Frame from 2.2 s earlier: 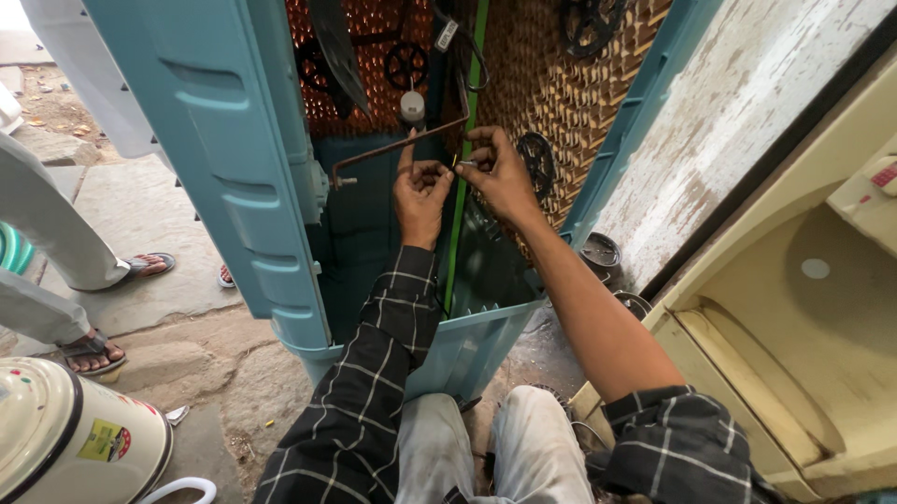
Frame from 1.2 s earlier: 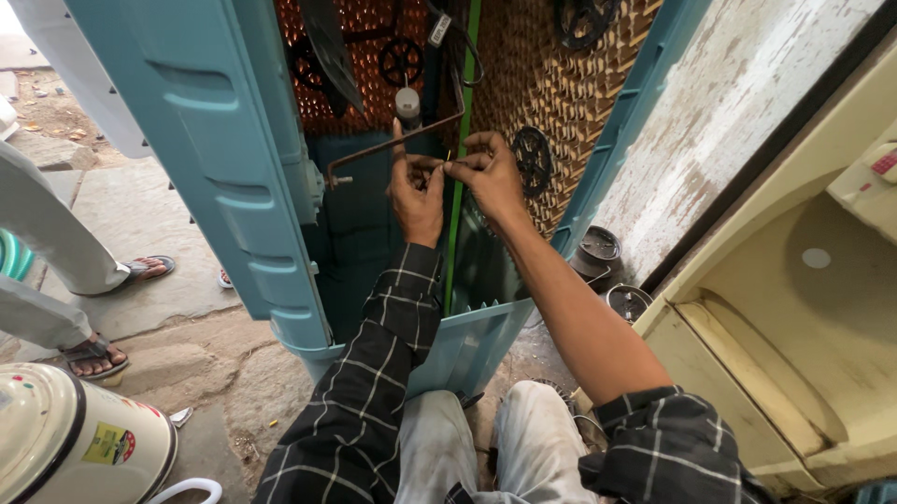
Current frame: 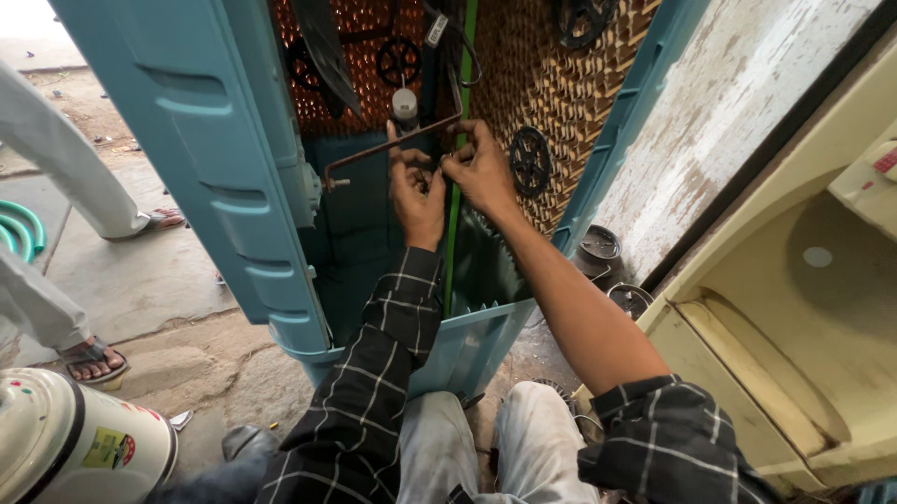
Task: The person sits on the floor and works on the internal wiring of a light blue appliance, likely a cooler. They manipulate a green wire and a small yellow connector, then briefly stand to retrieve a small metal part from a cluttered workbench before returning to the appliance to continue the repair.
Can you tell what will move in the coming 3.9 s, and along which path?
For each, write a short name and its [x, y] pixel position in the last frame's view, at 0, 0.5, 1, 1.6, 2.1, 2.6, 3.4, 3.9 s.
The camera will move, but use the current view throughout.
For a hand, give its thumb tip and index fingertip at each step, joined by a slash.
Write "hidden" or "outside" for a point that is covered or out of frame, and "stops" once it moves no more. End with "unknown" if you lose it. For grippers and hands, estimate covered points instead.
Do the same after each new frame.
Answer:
left hand: [441, 165]/[397, 126] [439, 167]/[396, 126] [438, 166]/[382, 129] [434, 161]/[386, 131] [436, 164]/[373, 124] [442, 170]/[396, 133] [435, 166]/[386, 129] [432, 160]/[402, 133]
right hand: [445, 159]/[459, 127] [444, 152]/[459, 129] [464, 160]/[461, 149] [446, 168]/[458, 161] [449, 169]/[456, 163] [445, 154]/[452, 162] [437, 159]/[449, 136] [438, 156]/[446, 141]

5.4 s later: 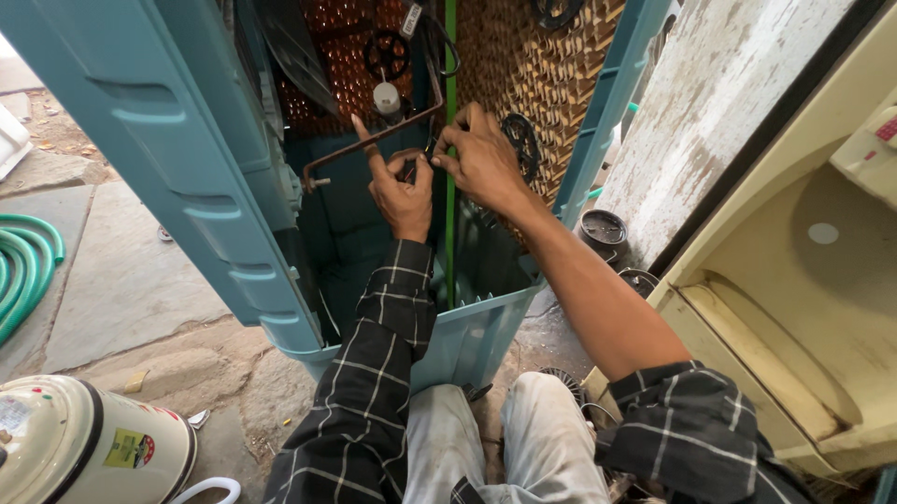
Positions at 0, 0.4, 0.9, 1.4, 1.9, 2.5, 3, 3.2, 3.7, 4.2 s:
left hand: [420, 154]/[351, 124] [425, 156]/[362, 129] [425, 162]/[366, 133] [427, 158]/[362, 125] [422, 157]/[360, 131] [419, 155]/[349, 129] [420, 153]/[355, 122] [426, 156]/[371, 122] [426, 159]/[378, 124] [422, 158]/[385, 127]
right hand: [434, 162]/[444, 151] [438, 160]/[444, 154] [428, 153]/[437, 156] [429, 151]/[445, 116] [426, 149]/[440, 130] [420, 148]/[432, 143] [425, 148]/[443, 150] [430, 149]/[448, 152] [441, 147]/[445, 141] [432, 149]/[437, 147]

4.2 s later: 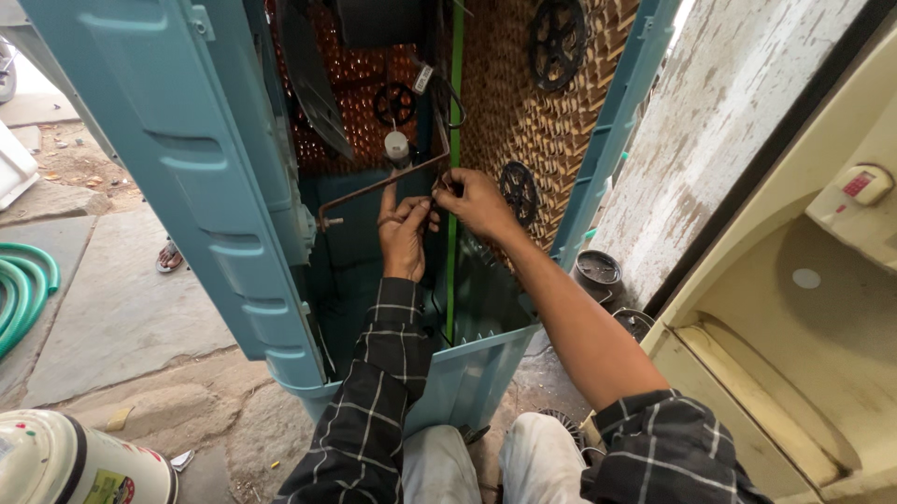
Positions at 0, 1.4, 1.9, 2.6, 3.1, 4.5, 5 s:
left hand: [426, 201]/[391, 171] [414, 201]/[385, 170] [411, 198]/[383, 171] [411, 198]/[383, 169] [416, 199]/[391, 169] [446, 205]/[414, 165] [441, 202]/[420, 165]
right hand: [436, 193]/[440, 192] [434, 198]/[428, 190] [432, 202]/[438, 195] [432, 195]/[433, 175] [453, 164]/[452, 164] [449, 198]/[445, 188] [452, 201]/[448, 188]

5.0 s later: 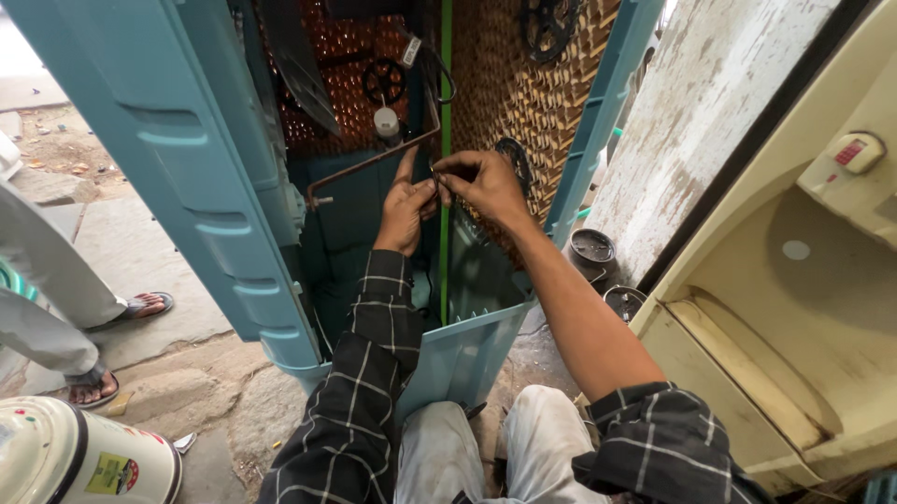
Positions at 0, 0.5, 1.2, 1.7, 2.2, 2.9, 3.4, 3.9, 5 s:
left hand: [433, 180]/[412, 142] [442, 173]/[435, 141] [438, 169]/[403, 126] [440, 176]/[410, 127] stops
right hand: [444, 179]/[440, 166] [448, 171]/[446, 163] [449, 172]/[448, 171] [448, 170]/[446, 174] [454, 173]/[451, 180] [453, 184]/[457, 163] [444, 181]/[450, 172] [446, 180]/[459, 175] [453, 178]/[460, 177]

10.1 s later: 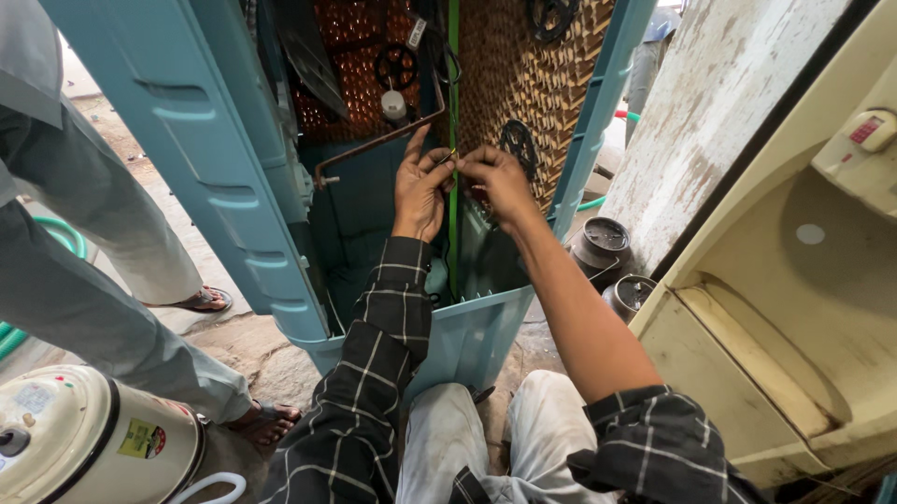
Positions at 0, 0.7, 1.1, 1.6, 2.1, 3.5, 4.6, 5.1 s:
left hand: [454, 161]/[428, 118] [453, 160]/[429, 119] [455, 160]/[429, 118] [456, 158]/[431, 117] [456, 160]/[432, 119] [455, 162]/[430, 122] [448, 159]/[422, 111] [440, 170]/[424, 139]
right hand: [459, 158]/[460, 164] [462, 163]/[471, 157] [465, 159]/[461, 165] [471, 168]/[481, 150] [464, 166]/[474, 148] [461, 157]/[463, 148] [453, 164]/[454, 160] [478, 207]/[478, 186]

